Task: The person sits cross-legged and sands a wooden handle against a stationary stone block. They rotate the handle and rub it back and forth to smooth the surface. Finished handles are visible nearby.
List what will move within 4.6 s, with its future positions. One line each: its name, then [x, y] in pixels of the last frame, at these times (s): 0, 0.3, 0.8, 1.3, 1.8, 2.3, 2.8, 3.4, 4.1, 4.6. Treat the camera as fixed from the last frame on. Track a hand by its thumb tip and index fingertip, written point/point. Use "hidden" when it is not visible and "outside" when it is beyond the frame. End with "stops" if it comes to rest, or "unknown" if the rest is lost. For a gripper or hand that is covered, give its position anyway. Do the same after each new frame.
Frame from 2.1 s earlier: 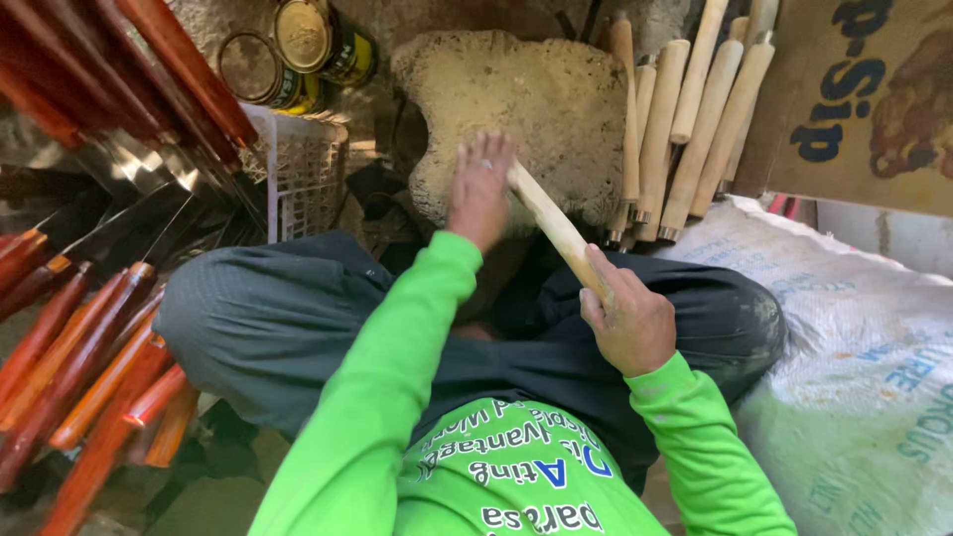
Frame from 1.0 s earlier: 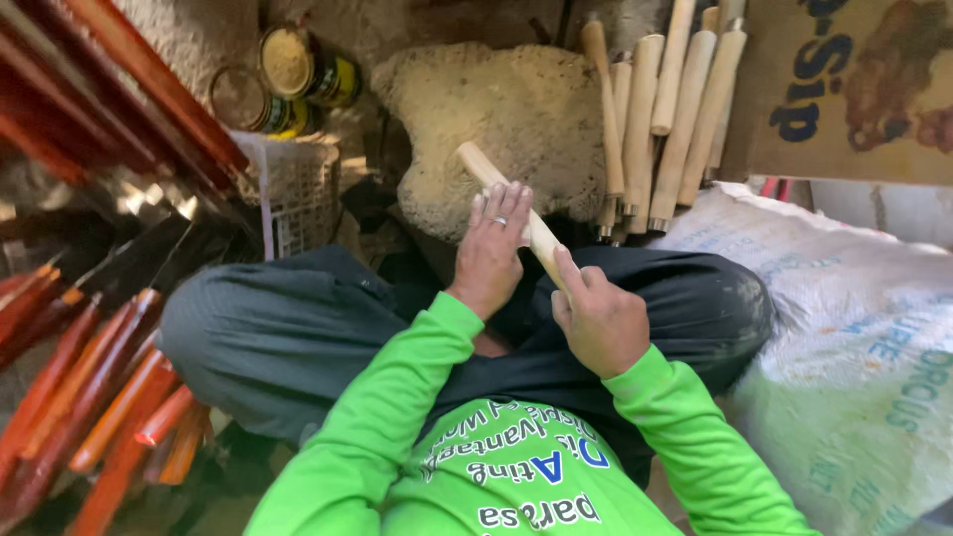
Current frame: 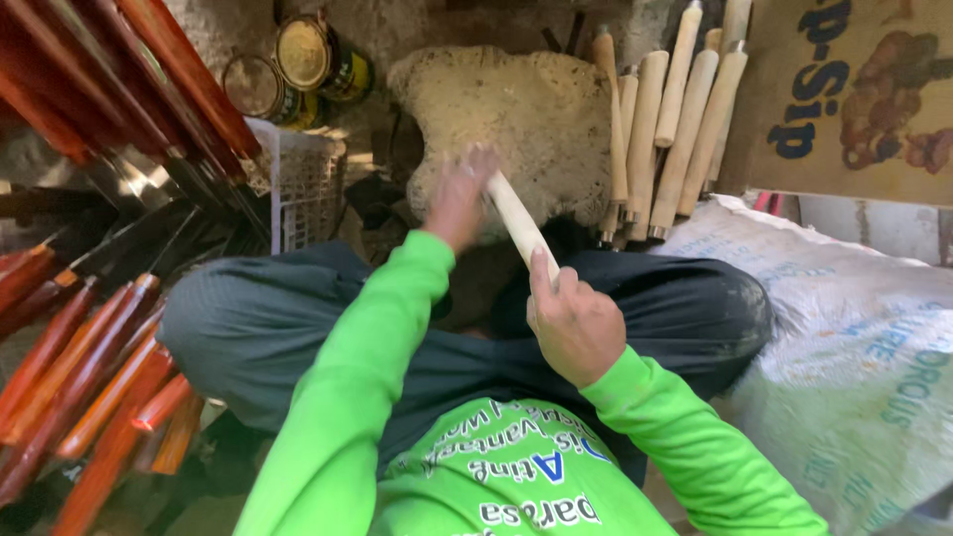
pale wooden handle: [520, 223] [518, 226] [517, 225] [517, 224] [516, 218] [519, 215] [529, 216] [535, 216] [539, 213] [542, 210]
small piece of sandpaper: [506, 227] [510, 236] [506, 223] [498, 200] [493, 186] [489, 172] [502, 180] hidden hidden hidden
left hand: [490, 205]/[504, 159] [498, 225]/[517, 181] [495, 228]/[512, 180] [491, 212]/[511, 164] [481, 193]/[497, 142] [492, 183]/[503, 127] [498, 194]/[513, 142] [510, 204]/[513, 147] [520, 195]/[523, 149] [531, 207]/[542, 161]
right hand: [537, 298]/[538, 250] [534, 296]/[534, 249] [532, 297]/[532, 248] [532, 298]/[536, 249] [534, 295]/[537, 244] [541, 290]/[542, 241] [552, 283]/[557, 233] [559, 281]/[564, 233] [565, 269]/[571, 226] [573, 265]/[581, 225]

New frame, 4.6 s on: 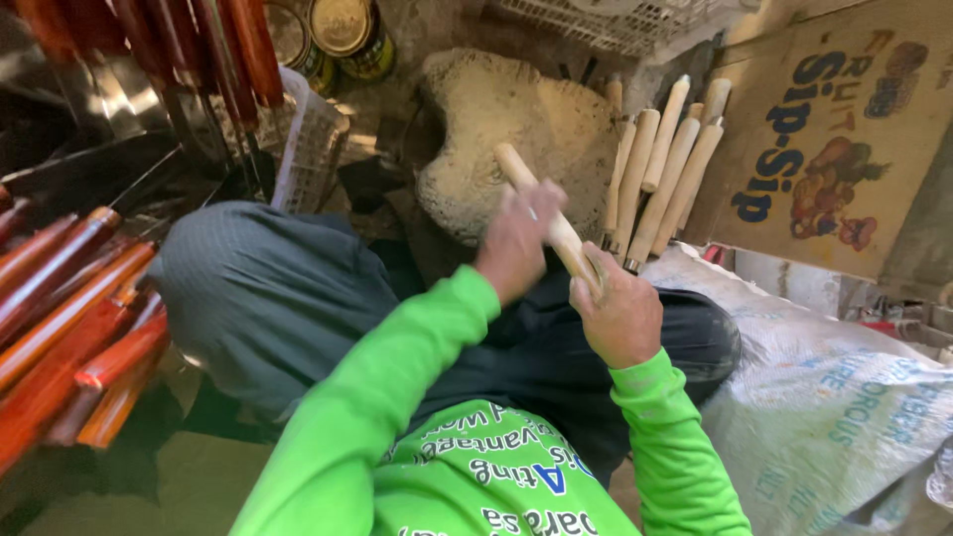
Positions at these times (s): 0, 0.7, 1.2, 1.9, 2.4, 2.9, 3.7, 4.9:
small piece of sandpaper: hidden [571, 267] [558, 254] [552, 253] [548, 252] [543, 244] [532, 225] [506, 169]
left hand: [532, 222]/[551, 182] [564, 256]/[580, 217] [551, 248]/[567, 208] [539, 231]/[556, 192] [538, 242]/[557, 202] [529, 238]/[548, 202] [519, 216]/[540, 175] [508, 176]/[527, 153]
right hand: [575, 281]/[587, 245] [576, 297]/[584, 249] [574, 294]/[584, 248] [573, 294]/[580, 248] [565, 296]/[571, 247] [557, 303]/[566, 254] stops

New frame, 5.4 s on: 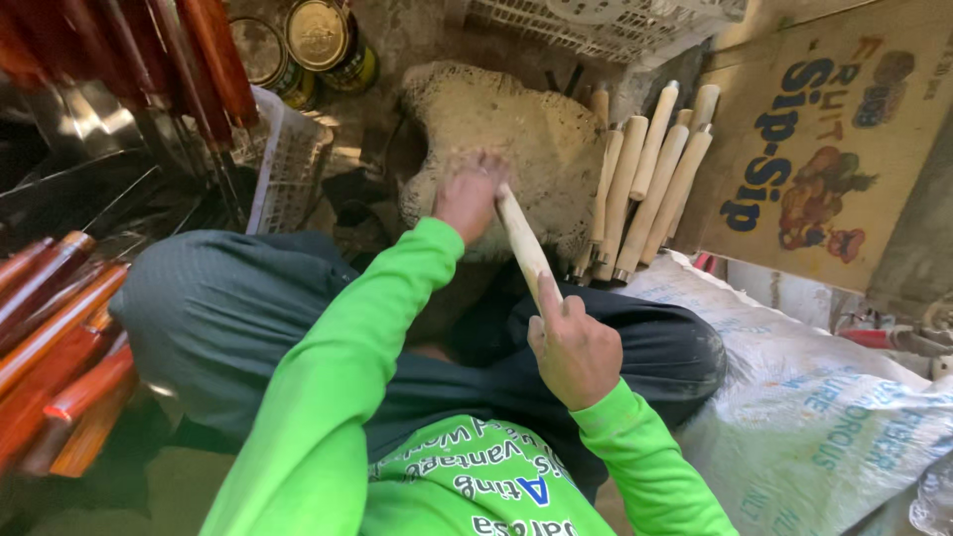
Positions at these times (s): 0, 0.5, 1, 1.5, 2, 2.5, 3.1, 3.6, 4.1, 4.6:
small piece of sandpaper: [499, 191] [511, 222] [524, 256] [507, 229] [505, 209] [502, 200] [525, 265] [516, 254] [514, 248] [500, 198]
left hand: [499, 197]/[510, 164] [494, 222]/[514, 183] [514, 243]/[535, 204] [508, 240]/[529, 205] [499, 228]/[524, 190] [498, 220]/[518, 184] [512, 253]/[532, 214] [507, 249]/[526, 210] [506, 249]/[530, 213] [500, 212]/[512, 179]

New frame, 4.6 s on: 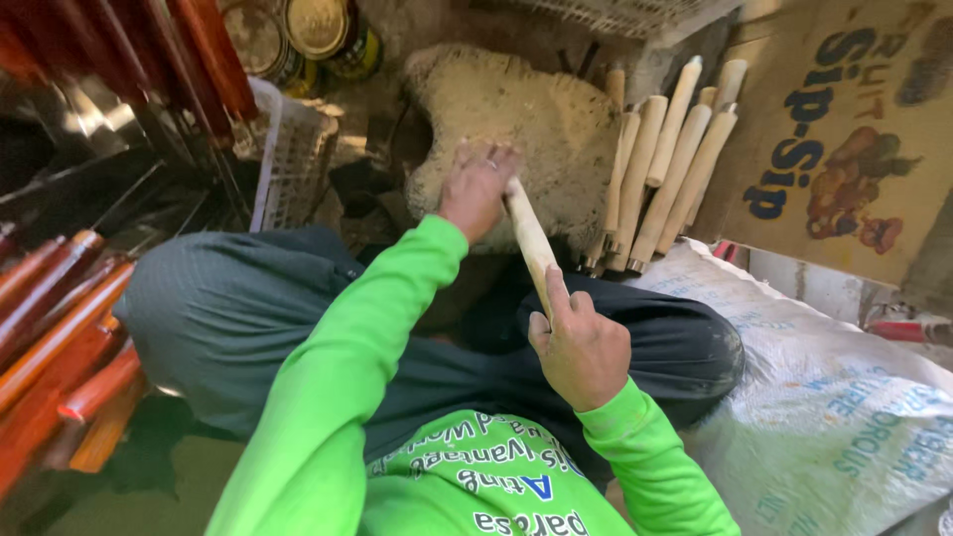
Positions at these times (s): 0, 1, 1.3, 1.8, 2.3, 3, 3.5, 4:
pale wooden handle: [529, 231] [513, 236] [474, 234] [460, 255] [448, 265] [461, 250] [439, 243] [417, 203]
small piece of sandpaper: [508, 185] [526, 238] [420, 250] [413, 232] [432, 248] [451, 228] [460, 218] hidden
left hand: [508, 199]/[521, 165] [519, 266]/[536, 227] [426, 278]/[447, 239] [410, 262]/[432, 224] [431, 265]/[458, 252] [428, 241]/[437, 210] [404, 212]/[403, 181] [378, 143]/[387, 120]
right hand: [538, 318]/[551, 266] [509, 323]/[537, 250] [459, 328]/[464, 252] [477, 276]/[506, 174] [457, 266]/[411, 228] [487, 221]/[495, 177] [465, 222]/[466, 172] [450, 181]/[445, 152]

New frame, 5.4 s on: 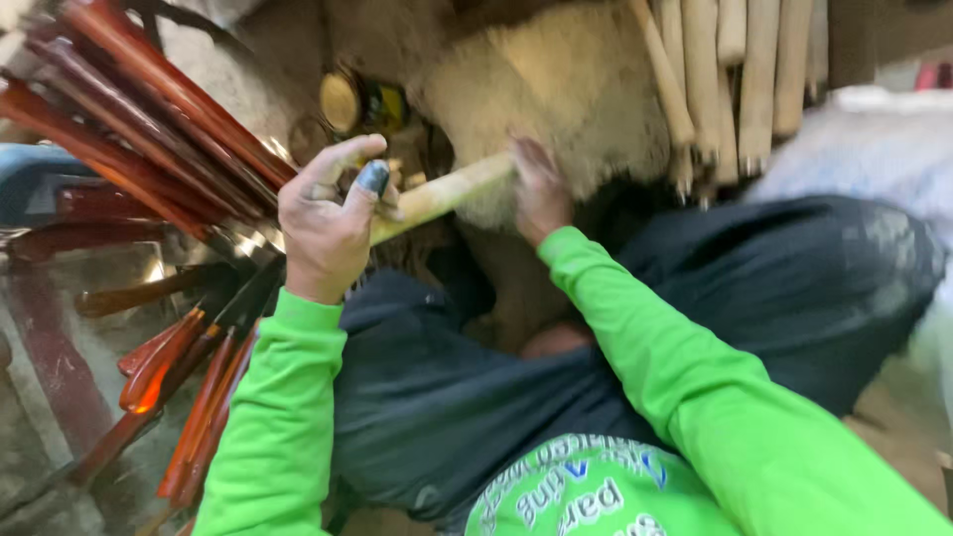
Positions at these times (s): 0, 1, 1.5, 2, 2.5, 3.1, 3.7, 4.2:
pale wooden handle: [435, 197] [450, 206] [457, 207] [455, 203] [456, 201] [460, 209] stops
small piece of sandpaper: hidden [497, 206] [502, 200] [512, 192] [521, 184] [494, 208] [498, 206] [502, 204]
left hand: [382, 165]/[385, 138] [433, 209]/[436, 171] [420, 219]/[427, 187] [416, 219]/[431, 181] [414, 210]/[418, 181] [430, 214]/[435, 182] [426, 230]/[429, 196] [426, 226]/[434, 193]
right hand: [500, 186]/[489, 151] [502, 197]/[487, 163] [507, 181]/[491, 151] [494, 211]/[475, 176] [515, 206]/[507, 155] [502, 209]/[492, 163] [499, 226]/[475, 173] [510, 200]/[495, 159]

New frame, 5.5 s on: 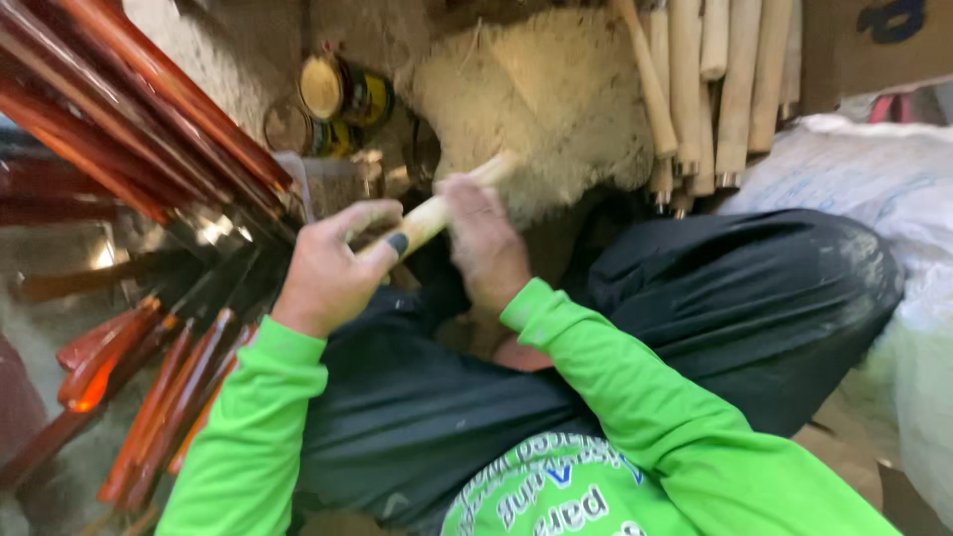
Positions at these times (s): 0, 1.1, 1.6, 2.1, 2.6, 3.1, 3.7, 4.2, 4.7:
pale wooden handle: [432, 216] [449, 225] [451, 225] [443, 225] [438, 226] stops
small piece of sandpaper: hidden [454, 241] [500, 182] hidden hidden hidden hidden hidden [478, 205]
left hand: [401, 240]/[398, 209] [428, 297]/[413, 246] [428, 293]/[411, 244] [426, 291]/[407, 239] [422, 281]/[402, 234] [421, 279]/[403, 231] [420, 277]/[398, 231] [415, 276]/[400, 230] [418, 263]/[402, 225]
right hand: [470, 215]/[454, 166] [478, 222]/[464, 181] [495, 199]/[486, 159] [485, 214]/[477, 172] [485, 210]/[481, 167] [485, 201]/[484, 155] [484, 193]/[483, 146] [485, 213]/[476, 160] [482, 202]/[477, 151]

